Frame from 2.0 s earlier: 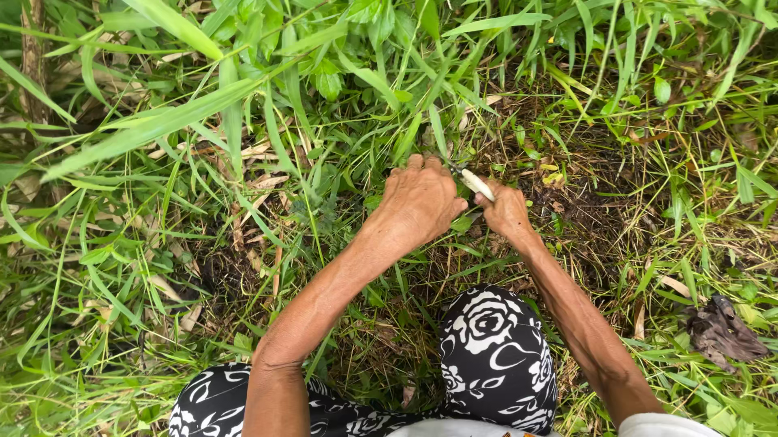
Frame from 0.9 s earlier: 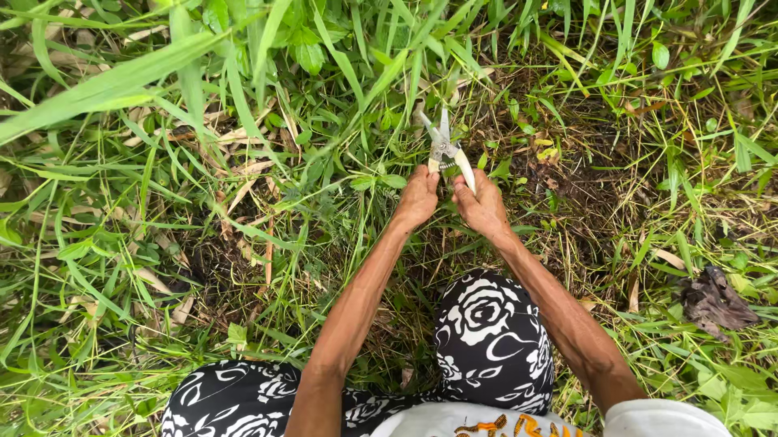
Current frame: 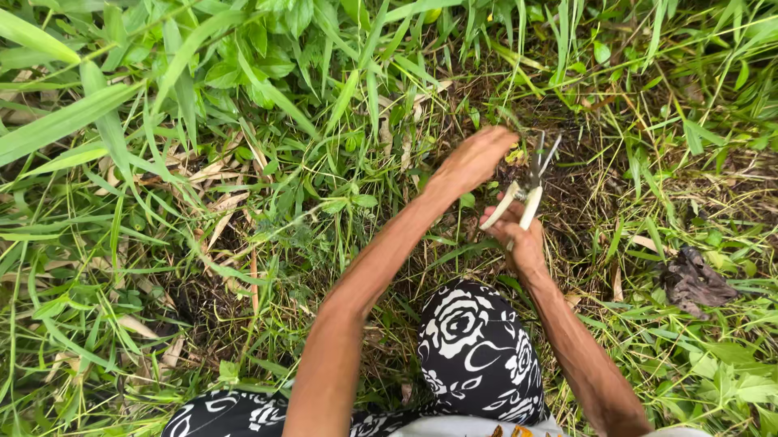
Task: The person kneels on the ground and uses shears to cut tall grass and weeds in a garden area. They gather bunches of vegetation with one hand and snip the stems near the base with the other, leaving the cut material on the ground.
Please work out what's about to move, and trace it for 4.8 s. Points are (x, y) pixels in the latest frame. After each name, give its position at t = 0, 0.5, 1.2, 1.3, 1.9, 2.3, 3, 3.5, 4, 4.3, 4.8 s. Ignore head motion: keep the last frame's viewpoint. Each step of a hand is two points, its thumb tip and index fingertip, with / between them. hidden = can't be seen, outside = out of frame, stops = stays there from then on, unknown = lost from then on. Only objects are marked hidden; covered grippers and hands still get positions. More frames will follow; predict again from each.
white-handled garden shears: (531, 183) (493, 184) (425, 160) (422, 159) (458, 197) (443, 200) (431, 198) (445, 177) (447, 204) (437, 205) (412, 195)
bunch of thin grass stems: hidden (393, 85) (382, 142) (388, 166) hidden hidden hidden hidden hidden hidden hidden
bunch of leafy weed stems: hidden hidden hidden hidden (381, 116) (387, 152) (379, 166) (403, 223) hidden hidden hidden
bunch of leafy weed stems: hidden hidden hidden hidden hidden hidden hidden hidden (376, 158) (372, 162) (366, 170)
left hand: (487, 153)/(511, 138) (401, 113)/(382, 96) (393, 171)/(391, 179) (397, 187)/(395, 198) (409, 164)/(367, 124) (401, 177)/(396, 183) (388, 196)/(385, 199) (415, 245)/(384, 228) (390, 189)/(364, 164) (390, 191)/(375, 178) (380, 200)/(376, 201)
right hand: (502, 230)/(500, 198) (483, 231)/(474, 212) (428, 180)/(440, 187) (429, 182)/(441, 186) (466, 231)/(468, 233) (453, 230)/(459, 235) (439, 227)/(448, 232) (445, 212)/(444, 207) (456, 236)/(467, 241) (445, 232)/(458, 237) (415, 217)/(423, 207)

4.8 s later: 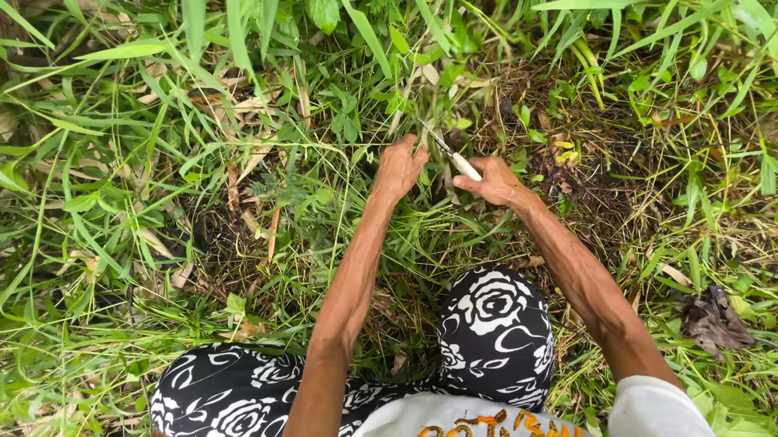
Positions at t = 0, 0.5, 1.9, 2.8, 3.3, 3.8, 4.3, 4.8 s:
white-handled garden shears: (455, 158) (505, 165) (471, 161) (501, 158) (453, 147) (430, 112) (423, 105) (459, 134)
bunch of leafy weed stems: (416, 119) (396, 170) hidden hidden hidden hidden hidden hidden
bunch of tall grass and weeds: hidden hidden hidden outside (373, 54) (375, 80) (372, 80) (347, 72)
left hand: (422, 155)/(416, 154) (411, 186)/(387, 192) (416, 178)/(417, 201) outside (382, 97)/(379, 98) (384, 114)/(383, 110) (381, 104)/(376, 105) (363, 94)/(352, 87)
right hand: (453, 181)/(462, 173) (501, 203)/(491, 188) (469, 186)/(478, 195) (481, 207)/(483, 186) (455, 186)/(457, 185) (420, 123)/(437, 136) (413, 120)/(426, 134) (456, 166)/(449, 154)

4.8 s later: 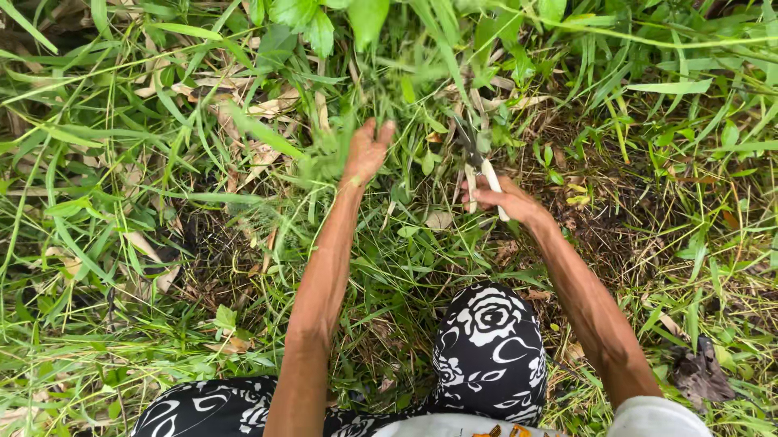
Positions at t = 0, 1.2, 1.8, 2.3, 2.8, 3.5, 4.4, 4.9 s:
white-handled garden shears: (478, 164) (500, 164) (475, 142) (460, 169) (457, 163) (454, 166) (448, 171) (423, 173)
bunch of green grass and weeds: hidden (398, 91) (410, 102) (431, 124) (399, 126) (390, 139) (372, 147) (380, 153)
left hand: (391, 121)/(379, 113) (454, 122)/(410, 93) (418, 140)/(403, 125) (439, 159)/(408, 120) (406, 156)/(400, 148) (397, 158)/(389, 155) (379, 166)/(366, 160) (386, 178)/(383, 178)
right hand: (473, 194)/(466, 183) (503, 208)/(495, 205) (485, 165)/(491, 165) (453, 201)/(457, 191) (470, 198)/(461, 188) (458, 191)/(460, 199) (451, 192)/(447, 198) (418, 186)/(425, 199)

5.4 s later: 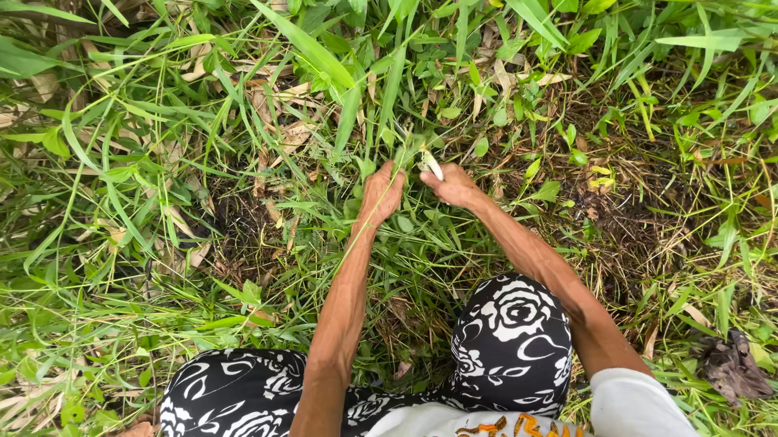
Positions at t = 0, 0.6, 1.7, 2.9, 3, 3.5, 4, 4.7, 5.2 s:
white-handled garden shears: (430, 161) (584, 194) (637, 227) (549, 197) (531, 184) (528, 180) (508, 170) (556, 168) (529, 184)
clump of dry brown grass: hidden (584, 110) (591, 128) (485, 182) (483, 187) (486, 188) (478, 197) (492, 154) (474, 193)
left hand: (400, 176)/(400, 169) (569, 119)/(592, 91) (551, 151)/(565, 139) (493, 221)/(502, 211) (495, 221)/(501, 212) (484, 225)/(502, 214) (486, 235)/(492, 228) (512, 168)/(501, 164) (509, 231)/(489, 217)
right hand: (423, 177)/(434, 193) (567, 212)/(549, 210) (616, 250)/(604, 241) (552, 219)/(582, 226) (529, 205)/(564, 211) (531, 192)/(555, 206) (507, 191)/(541, 188) (564, 191)/(602, 200) (531, 204)/(560, 205)

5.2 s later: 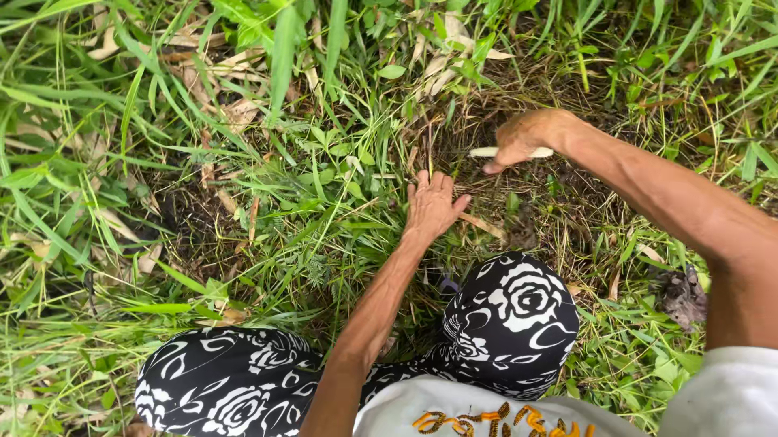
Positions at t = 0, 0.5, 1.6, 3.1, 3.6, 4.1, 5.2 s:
white-handled garden shears: (483, 152) (457, 150) (541, 105) (430, 160) (441, 155) (411, 173) (476, 156)
clump of dry brown grass: (430, 168) (416, 191) (457, 143) (403, 192) (382, 214) (386, 215) hidden
left hand: (469, 202)/(448, 190) (461, 223)/(438, 214) (496, 158)/(482, 165) (398, 201)/(401, 215) (370, 228)/(377, 235) (400, 230)/(382, 238) (455, 206)/(464, 201)
right hand: (487, 173)/(516, 170) (467, 165)/(488, 151) (556, 140)/(601, 136) (432, 182)/(471, 177) (446, 174)/(471, 171) (424, 190)/(449, 184) (476, 174)/(508, 178)

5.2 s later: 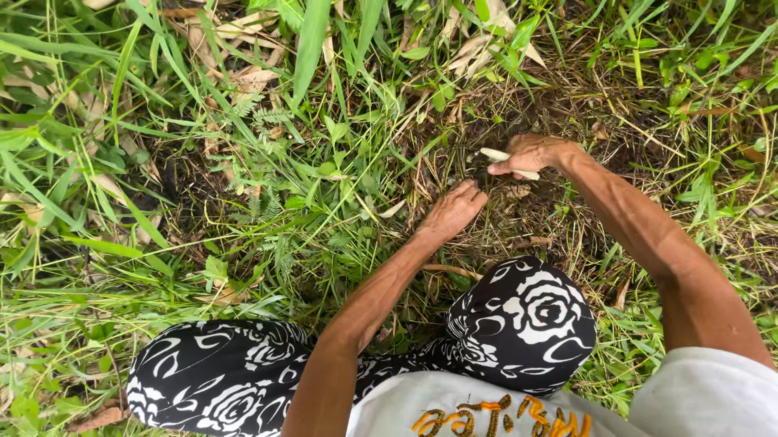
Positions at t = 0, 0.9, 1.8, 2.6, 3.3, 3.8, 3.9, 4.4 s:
white-handled garden shears: (492, 154) (478, 174) (517, 161) (462, 179) (548, 109) (553, 72) (532, 64) (477, 41)
bunch of weeds with dry leaves: hidden hidden (470, 57) (470, 57) (483, 7) (430, 33) (423, 34) (413, 31)
left hand: (466, 203)/(476, 199) (443, 227)/(455, 223) (432, 164)/(424, 155) (409, 195)/(412, 200) (497, 41)/(486, 2) (418, 65)/(416, 57) (419, 63)/(413, 56) (412, 54)/(409, 46)
right hand: (491, 173)/(522, 179) (482, 189)/(498, 193) (518, 173)/(539, 189) (466, 187)/(483, 201) (576, 151)/(598, 141) (568, 113)/(586, 105) (541, 100)/(559, 105) (464, 54)/(487, 74)

